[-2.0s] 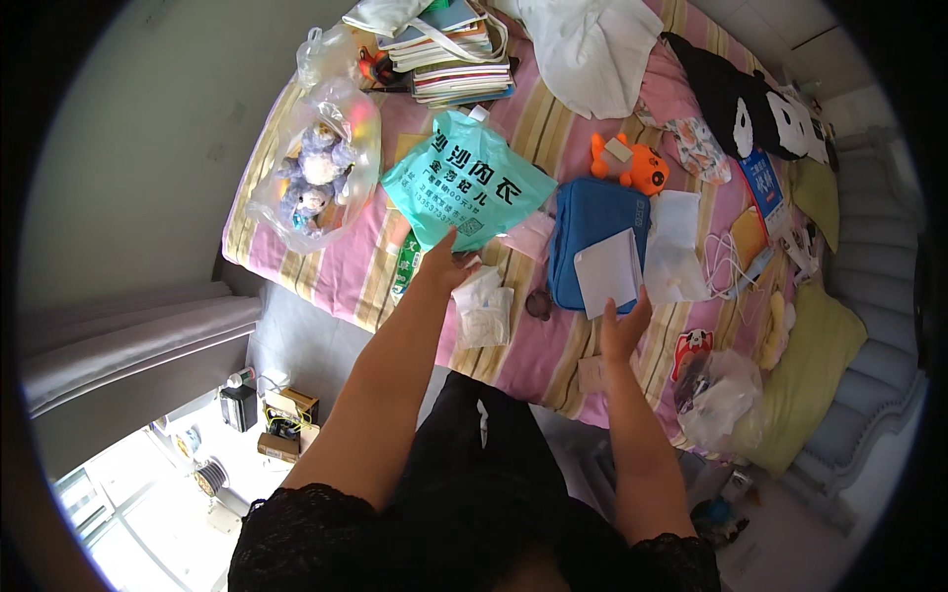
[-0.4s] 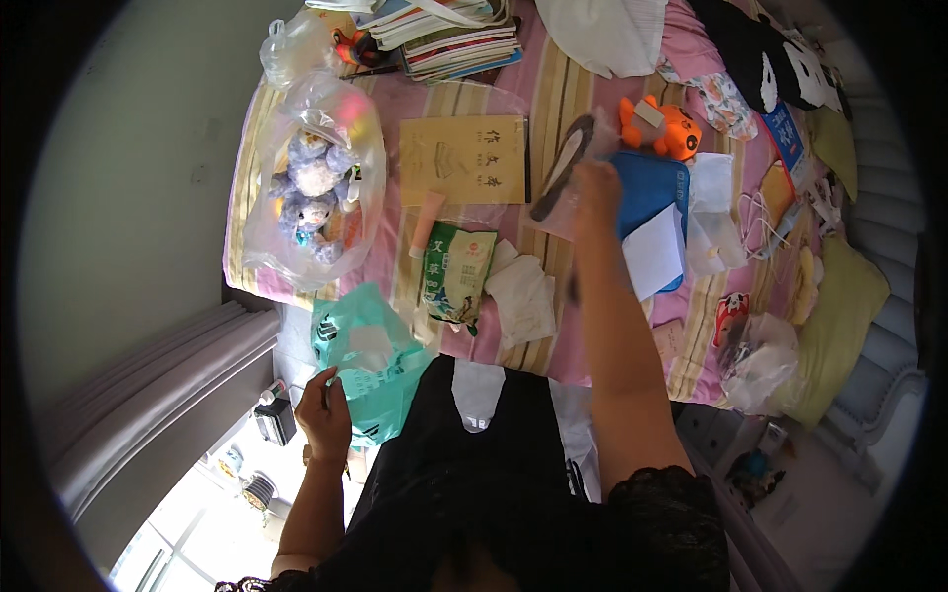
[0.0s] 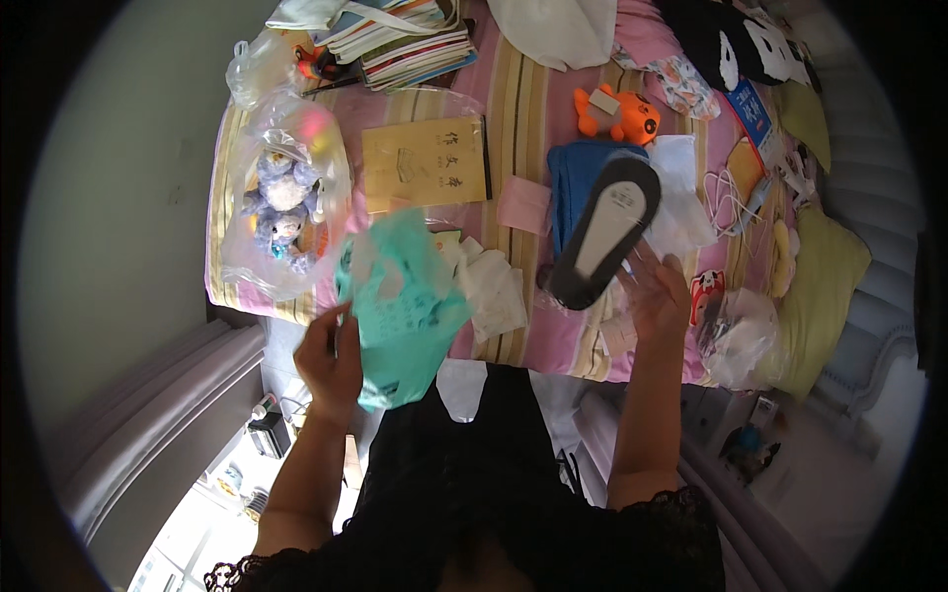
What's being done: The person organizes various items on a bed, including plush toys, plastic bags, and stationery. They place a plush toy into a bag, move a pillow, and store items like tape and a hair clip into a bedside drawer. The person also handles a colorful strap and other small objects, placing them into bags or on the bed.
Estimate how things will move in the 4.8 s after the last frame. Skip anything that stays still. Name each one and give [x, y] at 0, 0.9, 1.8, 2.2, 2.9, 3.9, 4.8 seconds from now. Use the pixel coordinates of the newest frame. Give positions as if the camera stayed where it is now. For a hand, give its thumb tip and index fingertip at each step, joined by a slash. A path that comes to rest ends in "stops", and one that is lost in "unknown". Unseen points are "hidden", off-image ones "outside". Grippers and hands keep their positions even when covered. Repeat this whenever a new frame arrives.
teal printed plastic bag: [403, 308] [469, 101] stops
black liner socks in clear wrapper: [607, 231] [452, 333] [417, 385] [402, 382] [399, 381] [406, 373] [366, 352]
white square packet: [493, 293] [493, 293] [487, 286] [478, 285] [510, 298] [527, 210] [527, 210]
green and cream pouch: [447, 252] [447, 252] [447, 252] [447, 252] [447, 252] [423, 271] [491, 290]
left hand: [343, 315]/[339, 302] [464, 345]/[466, 336] [423, 384]/[425, 378] [406, 377]/[407, 370] [403, 376]/[405, 372] [411, 369]/[413, 364] [362, 348]/[380, 326]
right hand: [663, 264]/[668, 269] [481, 368]/[511, 322] [485, 282]/[502, 292] [490, 265]/[493, 266] [508, 305]/[520, 294] [419, 306]/[437, 304] [508, 303]/[503, 293]

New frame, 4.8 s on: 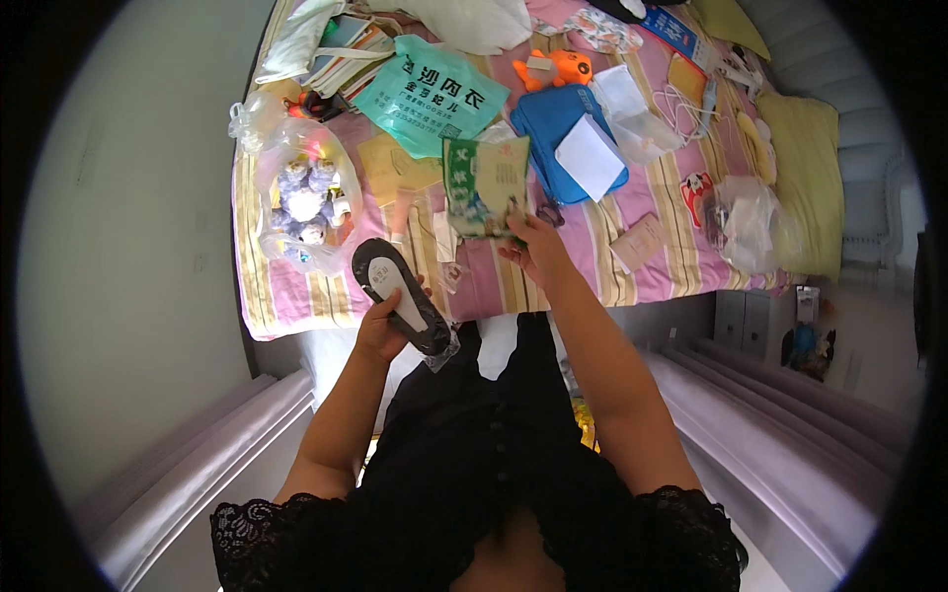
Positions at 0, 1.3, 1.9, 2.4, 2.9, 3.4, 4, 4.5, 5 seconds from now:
black liner socks in clear wrapper: [401, 297] [757, 305] [796, 323] [802, 331] [793, 326] [751, 318] [737, 309] [715, 334] [751, 325]
left hand: [397, 289]/[410, 275] [743, 269]/[741, 269] [781, 307]/[792, 305] [800, 308]/[797, 311] [795, 300]/[790, 302] [746, 304]/[741, 298] [724, 296]/[719, 290] [711, 323]/[708, 318] [735, 320]/[742, 309]
right hand: [511, 218]/[506, 217] [747, 327]/[739, 323] [789, 340]/[794, 334] [799, 349]/[796, 349] [785, 349]/[780, 347] [748, 335]/[737, 336] [709, 336]/[714, 331] [685, 336]/[687, 334] [702, 332]/[700, 332]

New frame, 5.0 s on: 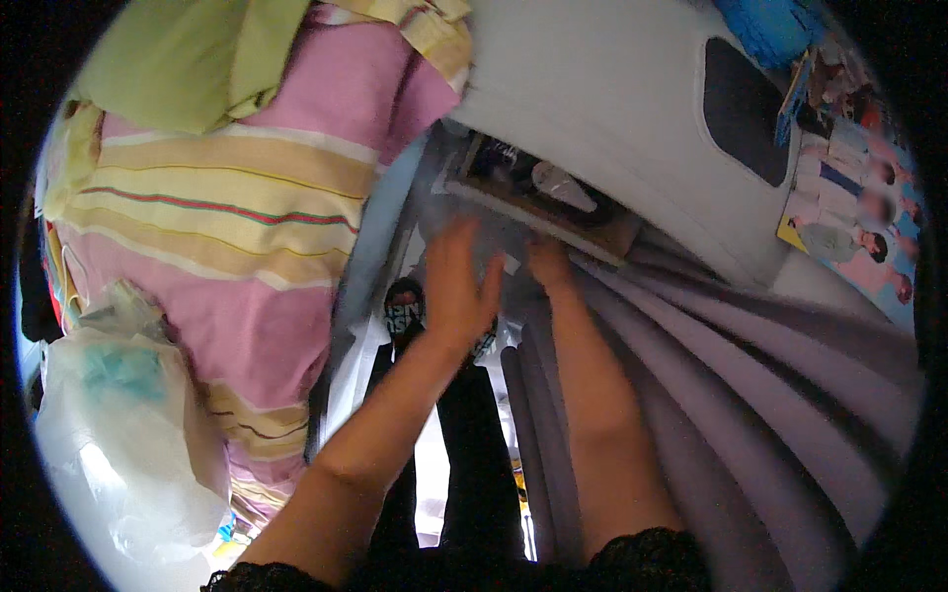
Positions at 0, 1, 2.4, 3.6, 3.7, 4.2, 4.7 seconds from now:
green and cream pouch: [228, 531] [228, 531] [228, 531] [231, 530] [231, 507] [238, 495] [240, 567]
gray nightstand drawer: [536, 204] [504, 323] [504, 323] [504, 323] [504, 323] hidden hidden
flat pink box: [248, 495] [248, 495] [255, 507] [269, 572] stops
clear bag of plush toys: hidden [246, 570] [246, 570] outside outside outside outside
left hand: [496, 260]/[476, 219] [315, 586]/[296, 571] outside outside outside outside outside
right hand: [526, 245]/[529, 233] [392, 473]/[392, 446] [254, 494]/[258, 480] [268, 545]/[269, 541] [267, 521]/[269, 520] [245, 503]/[246, 495] [243, 573]/[242, 567]

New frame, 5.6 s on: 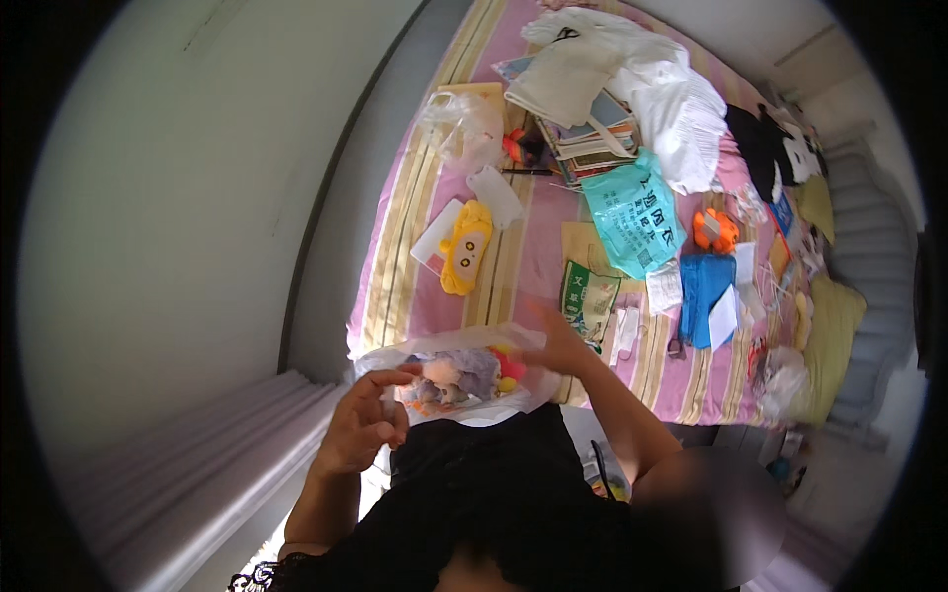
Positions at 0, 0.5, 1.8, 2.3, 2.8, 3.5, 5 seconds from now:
clear bag of plush toys: [452, 376] [341, 326] [278, 48] outside [532, 7] outside outside
crumpled clear plastic bag: [462, 129] [462, 129] [462, 129] [426, 162] [412, 177] stops
rainbow strap with black buckle: [523, 147] [523, 147] [523, 147] [523, 147] [494, 177] outside outside
left hand: [393, 433]/[407, 378] [251, 346]/[265, 291] [237, 11]/[267, 5] outside outside outside outside
right hand: [518, 344]/[530, 307] [482, 343]/[486, 329] [464, 157]/[513, 161] [470, 194]/[483, 196] [512, 170]/[507, 191] [430, 4]/[466, 17] outside

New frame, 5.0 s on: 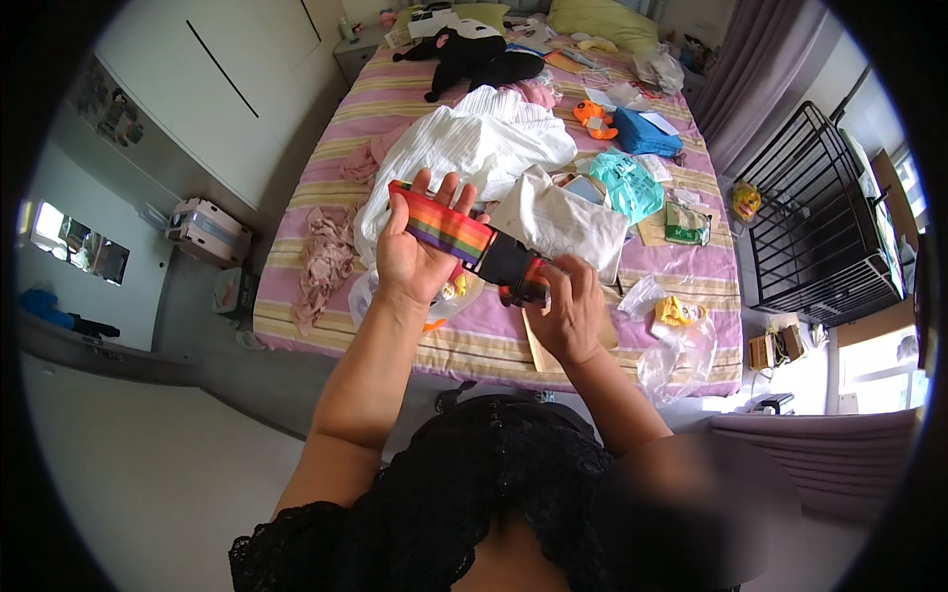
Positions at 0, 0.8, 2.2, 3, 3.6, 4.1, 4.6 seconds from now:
rainbow strap with black buckle: [471, 244] [573, 275] [528, 349] [542, 337] [548, 337] [551, 345] [531, 335]
left hand: [394, 192]/[427, 174] [472, 243]/[443, 200] [501, 256]/[492, 258] [524, 296]/[529, 290] [532, 302]/[525, 295] [541, 320]/[541, 308] [514, 286]/[514, 283]
right hand: [535, 297]/[545, 263] [646, 266]/[630, 264] [587, 300]/[566, 291] [570, 317]/[549, 329] [581, 318]/[553, 337] [574, 324]/[543, 333] [562, 291]/[514, 303]

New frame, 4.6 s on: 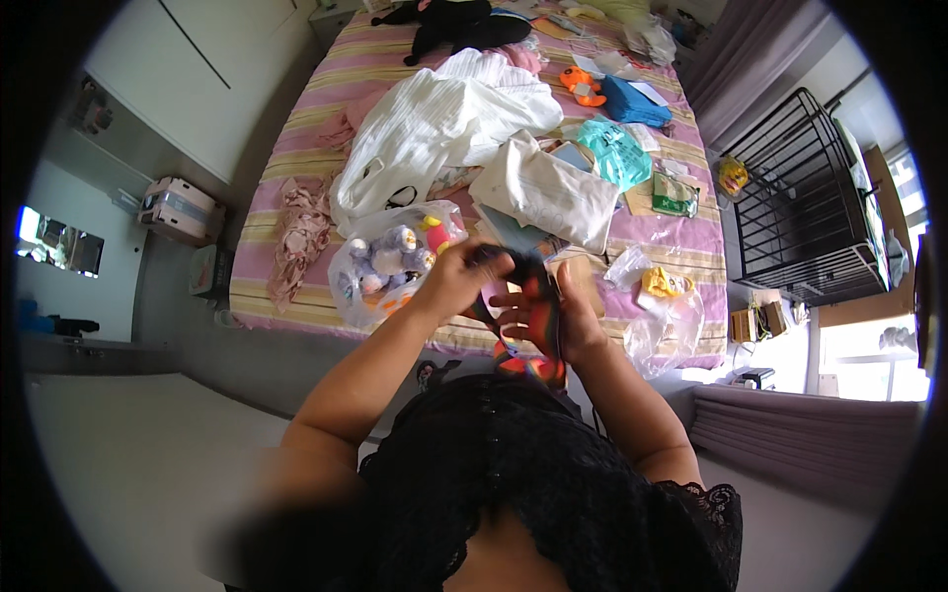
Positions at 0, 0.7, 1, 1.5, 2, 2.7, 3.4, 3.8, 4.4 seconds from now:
clear bag of plush toys: [394, 263] [394, 263] [384, 259] [400, 263] [396, 259] [386, 257] [355, 244] [344, 257] [387, 266]
rainbow strap with black buckle: [527, 314] [390, 286] [391, 244] [388, 281] [373, 275] [344, 264] [326, 260] hidden hidden
left hand: [508, 260]/[506, 255] [395, 305]/[390, 283] [394, 313]/[388, 298] [413, 330]/[382, 280] [392, 268]/[400, 258] [312, 225]/[321, 221] [304, 253]/[296, 239] [355, 246]/[348, 238] [393, 275]/[386, 267]
right hand: [559, 265]/[506, 276] [395, 252]/[410, 232] [406, 228]/[427, 213] [393, 261]/[406, 240] [447, 252]/[462, 253] [477, 252]/[473, 258] [410, 236]/[397, 226] [357, 265]/[350, 246] [403, 295]/[415, 291]

